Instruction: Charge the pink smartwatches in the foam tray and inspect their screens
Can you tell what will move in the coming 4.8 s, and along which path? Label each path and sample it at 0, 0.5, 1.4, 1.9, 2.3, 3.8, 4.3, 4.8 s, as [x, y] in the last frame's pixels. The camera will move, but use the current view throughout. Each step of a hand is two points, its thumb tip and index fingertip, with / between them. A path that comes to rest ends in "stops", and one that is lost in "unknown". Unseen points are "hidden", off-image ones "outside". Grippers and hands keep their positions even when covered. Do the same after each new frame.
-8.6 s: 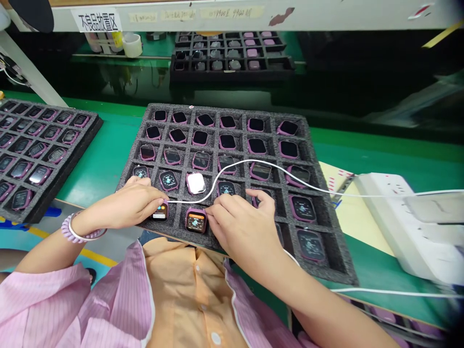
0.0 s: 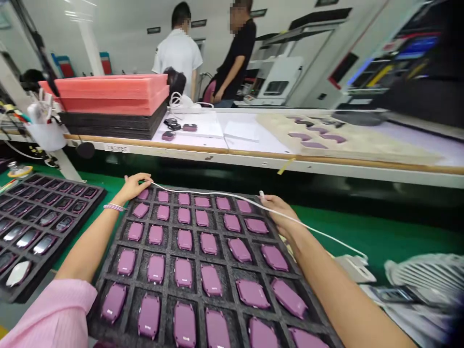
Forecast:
black foam tray of pink watches: [199, 271] [204, 274] [194, 274] [211, 294] [212, 290] [209, 264] [207, 280] [207, 280]
white charging cable: [250, 201] [235, 223] [212, 202] [222, 209] [226, 202] [233, 207] [255, 218] [218, 202]
second white charging cable: [262, 195] [283, 235] [336, 338] hidden hidden hidden hidden hidden
pink smartwatch: [144, 194] [147, 200] [151, 197] [150, 201] [150, 200] [152, 203] [150, 204] [153, 200]
pink smartwatch: [163, 196] [167, 203] [170, 199] [171, 204] stops
pink smartwatch: [184, 198] [189, 206] [193, 203] [194, 209] stops
pink smartwatch: [202, 202] [209, 210] [213, 207] [214, 213] stops
pink smartwatch: [223, 204] [231, 214] [236, 211] [238, 218] stops
pink smartwatch: [244, 206] [255, 218] [263, 216] [262, 220] [263, 222] [259, 219] stops
pink smartwatch: [141, 210] [143, 218] [146, 214] [147, 219] stops
pink smartwatch: [163, 213] [167, 222] [170, 218] [171, 222] stops
pink smartwatch: [184, 216] [189, 226] [194, 223] [195, 227] stops
pink smartwatch: [202, 218] [209, 229] [215, 227] [214, 232] stops
pink smartwatch: [232, 223] [241, 236] [249, 234] [249, 239] stops
pink smartwatch: [256, 226] [269, 241] [277, 239] [278, 246] [278, 246] [274, 245] stops
left hand: [154, 182]/[153, 183] [156, 185]/[153, 187] [146, 187]/[148, 186] [142, 203]/[143, 197] [147, 205]/[148, 205] [154, 192]/[157, 202] [143, 209]/[154, 194] [147, 206]/[158, 197]
right hand: [255, 196]/[258, 202] [263, 202]/[266, 213] [323, 267]/[345, 263] [326, 303]/[318, 292] [349, 282]/[334, 279] [258, 221]/[245, 216] unknown

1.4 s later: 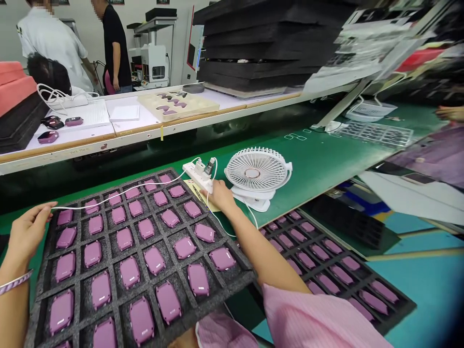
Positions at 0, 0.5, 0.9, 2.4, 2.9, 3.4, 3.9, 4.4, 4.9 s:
black foam tray of pink watches: [134, 256] [150, 261] [150, 257] [142, 240] [145, 253] stops
white charging cable: [130, 189] [138, 190] [137, 183] [142, 185] [154, 186] [124, 187] [128, 186] [93, 198] [90, 200]
second white charging cable: [221, 227] hidden hidden hidden hidden hidden [170, 182] [172, 182] [181, 175]
left hand: [50, 210]/[57, 206] [53, 229]/[57, 221] [65, 226]/[67, 226] [67, 210]/[79, 217] [61, 233]/[72, 211] [66, 228]/[78, 211] [63, 226]/[78, 208] [67, 207]/[74, 212] [72, 207]/[77, 213]
right hand: [206, 193]/[212, 184] [211, 213]/[209, 209] [209, 195]/[207, 197] [163, 185]/[155, 187] unknown

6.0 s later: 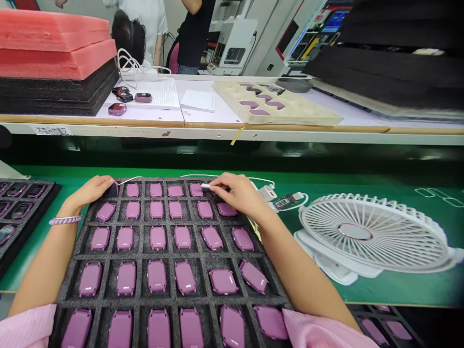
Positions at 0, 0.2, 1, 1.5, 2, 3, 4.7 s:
white charging cable: [132, 178] [132, 181] [162, 173] [148, 177] [147, 177] [153, 181] [151, 186]
second white charging cable: [210, 187] [200, 194] [200, 183] [200, 176] [172, 194] [180, 181] hidden
pink smartwatch: [156, 189] [156, 189] [156, 189] [156, 189] [156, 189] [156, 189] [139, 194]
pink smartwatch: [175, 190] [175, 190] [175, 190] [175, 190] [175, 190] [174, 189] [163, 190]
left hand: [118, 180]/[114, 190] [119, 182]/[116, 191] [135, 197]/[137, 190] [136, 179]/[137, 181] [133, 178]/[136, 181] [134, 181]/[141, 188] [137, 186]/[141, 191]
right hand: [211, 186]/[208, 188] [206, 191]/[203, 195] [204, 184]/[201, 190] [203, 180]/[201, 184] [177, 195]/[179, 200] [180, 187]/[177, 188] [167, 189]/[166, 189]

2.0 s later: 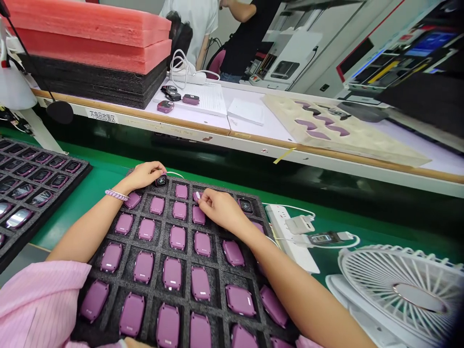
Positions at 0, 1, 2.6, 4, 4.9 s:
white charging cable: [176, 174] [181, 179] [178, 183] [214, 178] [223, 185]
second white charging cable: [199, 196] [207, 185] hidden [256, 212] [270, 225]
pink smartwatch: [181, 191] [181, 191] [162, 189] [182, 189] [182, 189]
pink smartwatch: [199, 195] [199, 192] [185, 191] hidden [201, 193]
left hand: [163, 172]/[165, 175] [164, 175]/[167, 183] [164, 180]/[166, 186] [131, 203]/[136, 199] [142, 190]/[137, 194]
right hand: [204, 199]/[206, 204] [207, 191]/[202, 192] [190, 191]/[188, 191] [197, 180]/[193, 187] [278, 222]/[266, 225]

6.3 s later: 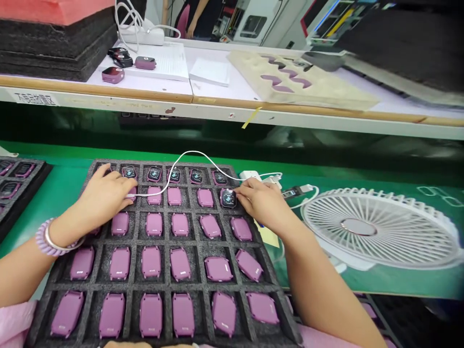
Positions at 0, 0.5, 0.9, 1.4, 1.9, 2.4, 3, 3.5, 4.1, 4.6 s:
white charging cable: [190, 152] [191, 148] [191, 148] [194, 147] [189, 150] [185, 151] [192, 150] [184, 150] [184, 144] [189, 141]
second white charging cable: [233, 191] [234, 189] [233, 189] [233, 189] [211, 202] [208, 190] [209, 192] [179, 199] [178, 184] [177, 182]
pink smartwatch: [228, 198] [228, 198] [228, 198] [228, 198] hidden hidden hidden hidden hidden [222, 190]
left hand: [130, 198]/[132, 187] [132, 185]/[132, 194] [127, 182]/[134, 189] [129, 182]/[133, 189] [129, 184]/[133, 191] [133, 180]/[135, 182] [157, 195]/[156, 187] [159, 187]/[155, 200] [155, 180]/[152, 195] [156, 178]/[155, 189]
right hand: [237, 191]/[230, 195] [238, 189]/[231, 194] [239, 189]/[231, 193] [240, 190]/[233, 194] [220, 198]/[215, 204] [211, 192]/[205, 194] [211, 193]/[206, 195] [189, 195]/[186, 199] [184, 186]/[178, 190] [182, 183]/[177, 187]

